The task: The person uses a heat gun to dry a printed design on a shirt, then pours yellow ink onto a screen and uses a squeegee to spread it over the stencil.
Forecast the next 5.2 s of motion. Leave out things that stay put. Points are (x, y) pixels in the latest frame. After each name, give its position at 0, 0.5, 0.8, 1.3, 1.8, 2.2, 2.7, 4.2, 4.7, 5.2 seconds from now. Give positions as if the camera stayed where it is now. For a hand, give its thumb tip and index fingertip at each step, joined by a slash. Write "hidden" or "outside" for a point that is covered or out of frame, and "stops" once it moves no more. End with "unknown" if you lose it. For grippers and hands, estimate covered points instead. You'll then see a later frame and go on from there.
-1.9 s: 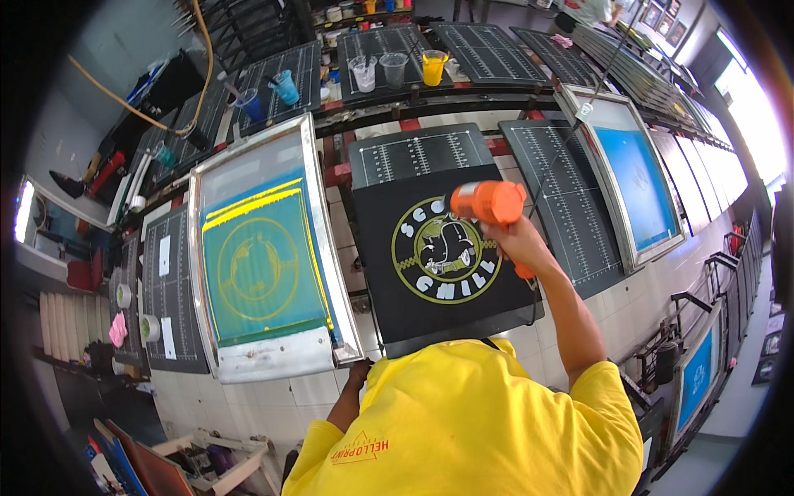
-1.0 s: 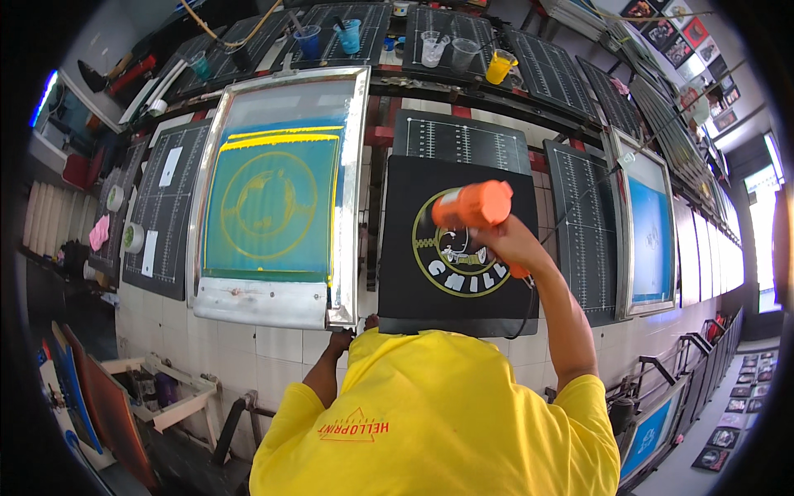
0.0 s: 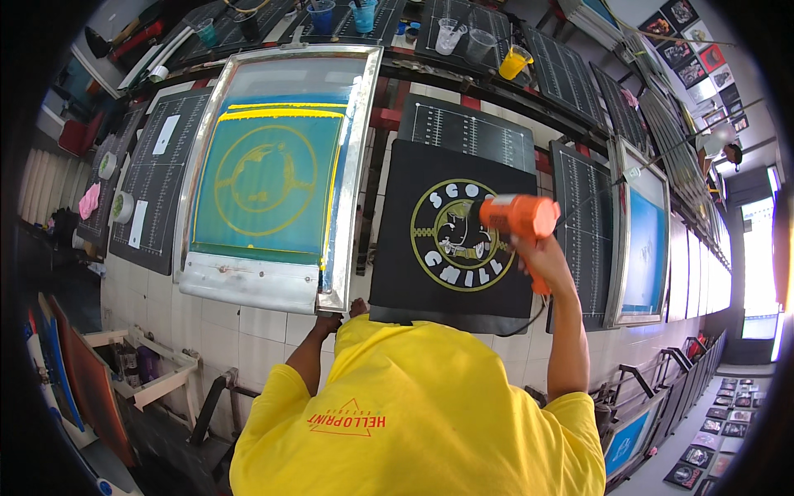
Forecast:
orange heat gun: (524, 218) (548, 235) (561, 256) (556, 222) (462, 250) (555, 304) (575, 294) (581, 283) (588, 284) (588, 284)
left hand: (344, 316)/(343, 317) (336, 317)/(338, 317) (342, 321)/(341, 320) (341, 311)/(342, 316) (337, 315)/(337, 321) (341, 318)/(340, 324) (342, 314)/(342, 316) (358, 329)/(355, 333) (389, 345)/(390, 345) (155, 242)/(174, 234)
right hand: (516, 234)/(516, 232) (540, 249)/(540, 250) (550, 269)/(550, 269) (542, 237)/(541, 237) (466, 276)/(467, 259) (545, 325)/(552, 308) (575, 316)/(588, 301) (580, 317)/(597, 297) (579, 304)/(588, 293) (433, 286)/(431, 272)

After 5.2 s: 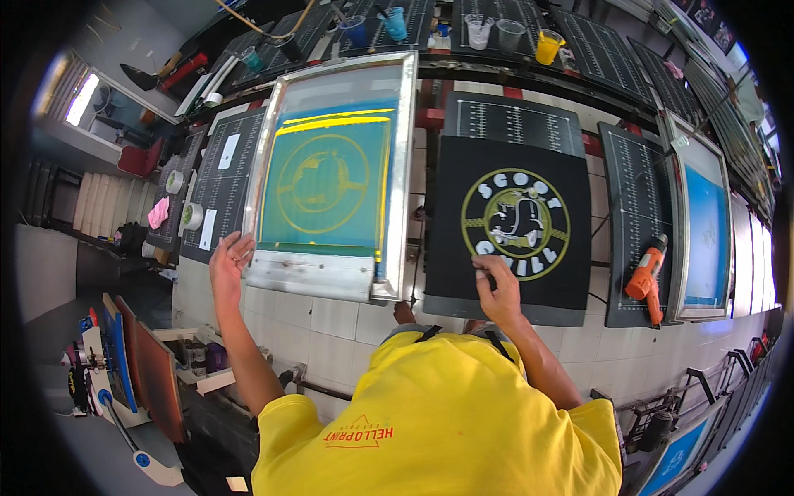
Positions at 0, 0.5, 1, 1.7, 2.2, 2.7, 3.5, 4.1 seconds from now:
metal-framed screen with round yellow stencil: (328, 174) (334, 170) (330, 173) (421, 187) (509, 205) (499, 211) (388, 222) (494, 209)
aluminium-handled squeegee: (310, 275) (319, 275) (318, 277) (418, 322) (496, 329) (485, 334) (411, 350) (492, 335)
left hand: (222, 240)/(239, 233) (243, 229)/(247, 234) (242, 226)/(252, 231) (295, 265)/(306, 269) (383, 264)/(382, 281) (368, 268)/(371, 283) (278, 319)/(291, 319) (372, 275)/(380, 283)
right hand: (482, 274)/(479, 259) (412, 249)/(421, 230) (412, 244)/(418, 228) (533, 276)/(535, 258) (597, 295)/(599, 278) (588, 301)/(590, 284) (511, 282)/(510, 266) (591, 296)/(593, 281)

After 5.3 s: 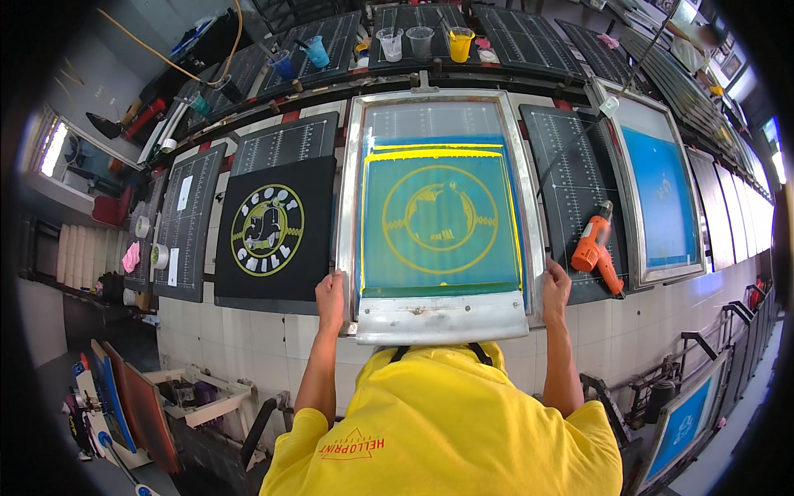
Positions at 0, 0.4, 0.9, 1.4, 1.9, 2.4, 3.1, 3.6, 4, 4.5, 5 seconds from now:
plastic cup of yellow ink: (460, 45) (460, 45) (460, 45) (460, 45) (460, 45) (460, 45) (453, 47) (466, 38) (471, 70) (431, 208) (394, 274)
metal ink spatula: (448, 29) (448, 29) (448, 29) (448, 29) (448, 29) (448, 29) (438, 28) (449, 17) (441, 38) (406, 165) (407, 266)
left hand: (338, 272)/(333, 291) (334, 273)/(343, 281) (334, 275)/(338, 284) (321, 251)/(319, 262) (423, 117)/(418, 109) (471, 61)/(445, 50) (463, 54)/(436, 42) (476, 45)/(461, 38) (485, 79)/(468, 64) (453, 235)/(428, 187) (407, 300)/(395, 251)
right hand: (546, 273)/(545, 260) (546, 275)/(545, 261) (543, 274)/(542, 262) (541, 267)/(542, 254) (557, 179)/(560, 174) (555, 182)/(558, 180) (555, 189)/(557, 187) (555, 185)/(557, 182) (561, 179)/(559, 180) (550, 151)/(546, 144) (452, 242)/(452, 235)

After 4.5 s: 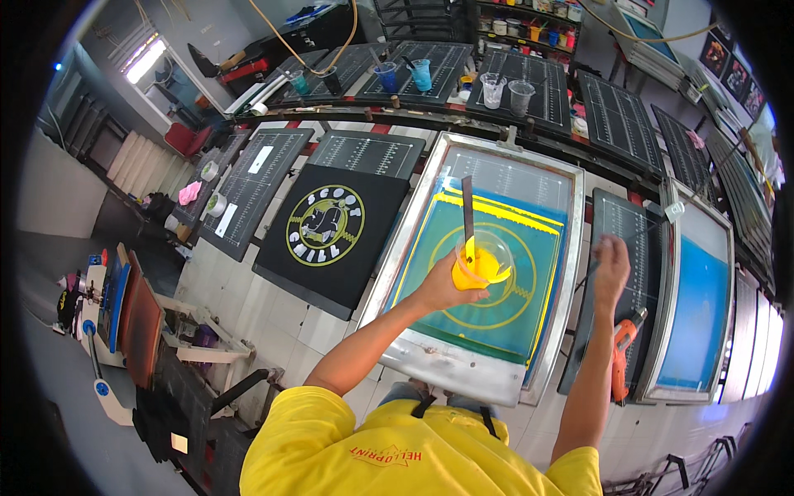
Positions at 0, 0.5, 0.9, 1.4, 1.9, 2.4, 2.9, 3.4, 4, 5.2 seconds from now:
plastic cup of yellow ink: (479, 265) (423, 312) (394, 317) (388, 308) (412, 271) (456, 239) (490, 216) (462, 196) (439, 182) (500, 193)
metal ink spatula: (469, 221) (432, 317) (361, 335) (380, 332) (424, 300) (495, 257) (511, 246) (503, 229) (497, 214) (562, 243)
left hand: (489, 296)/(484, 244) (426, 338)/(433, 292) (394, 343)/(408, 296) (391, 323)/(397, 288) (417, 290)/(424, 250) (449, 244)/(457, 216) (478, 223)/(489, 195) (451, 207)/(454, 178) (433, 199)/(423, 173) (494, 212)/(490, 182)
right hand: (607, 246)/(605, 238) (482, 306)/(484, 300) (424, 330)/(432, 325) (434, 337)/(439, 332) (461, 310)/(464, 302) (505, 276)/(507, 266) (514, 255)/(504, 259) (510, 240)/(502, 246) (505, 231)/(505, 227) (569, 267)/(569, 262)

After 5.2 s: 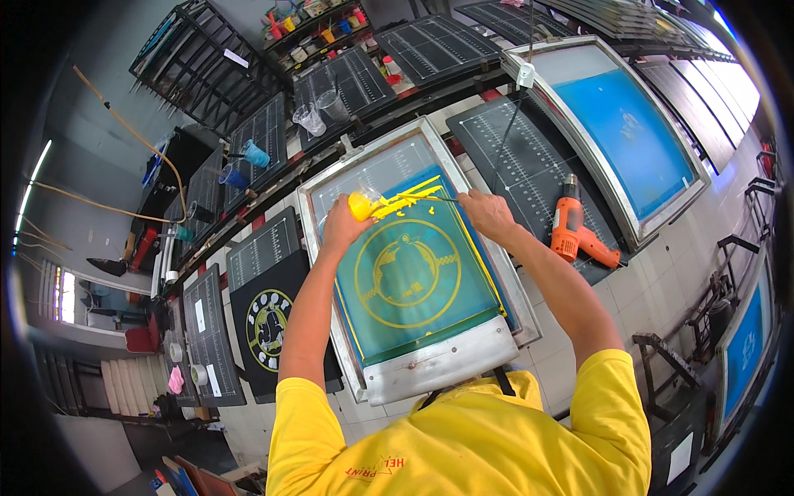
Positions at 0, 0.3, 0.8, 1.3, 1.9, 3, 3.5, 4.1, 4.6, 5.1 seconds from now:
plastic cup of yellow ink: (362, 203) (371, 207) (372, 218) (370, 211) (364, 199) (304, 238) (308, 246) (342, 226) (365, 222) (380, 207)
metal ink spatula: (435, 198) (432, 190) (407, 218) (412, 220) (439, 204) (351, 251) (376, 237) (441, 216) (435, 218) (395, 211)
left hand: (373, 221)/(350, 201) (381, 224)/(364, 200) (374, 227)/(359, 203) (376, 224)/(359, 200) (378, 217)/(351, 202) (293, 227)/(320, 231) (303, 240)/(315, 235) (357, 228)/(346, 217) (385, 229)/(360, 212) (399, 215)/(380, 199)
right hand: (467, 207)/(465, 203) (453, 197)/(447, 191) (419, 222)/(416, 221) (430, 224)/(426, 233) (460, 213)/(462, 211) (392, 262)/(384, 251) (412, 245)/(408, 236) (474, 231)/(474, 227) (475, 229)/(474, 223) (412, 201)/(423, 188)

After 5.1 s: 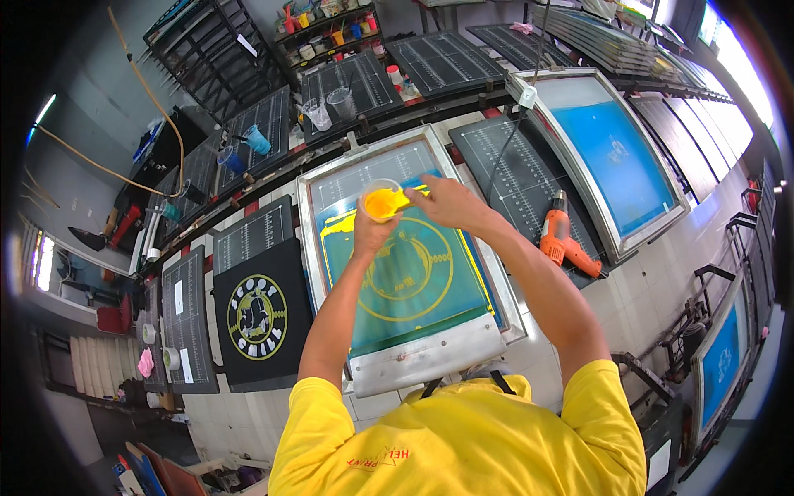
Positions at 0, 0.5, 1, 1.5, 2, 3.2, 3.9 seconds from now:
plastic cup of yellow ink: (381, 202) (363, 114) (374, 91) (374, 93) (369, 95) stops
metal ink spatula: (409, 198) (357, 93) (369, 76) (366, 86) (364, 82) (373, 86) (373, 86)
left hand: (397, 212)/(381, 196) (375, 117)/(357, 110) (382, 95)/(369, 90) (379, 101)/(368, 94) (373, 108)/(363, 108) (327, 352)/(328, 345) (328, 348)/(326, 341)
right hand: (418, 196)/(427, 186) (481, 288)/(473, 275) (510, 268)/(503, 271) (517, 256)/(511, 261) (521, 250)/(515, 255) (516, 270)/(516, 262) (509, 265)/(510, 263)

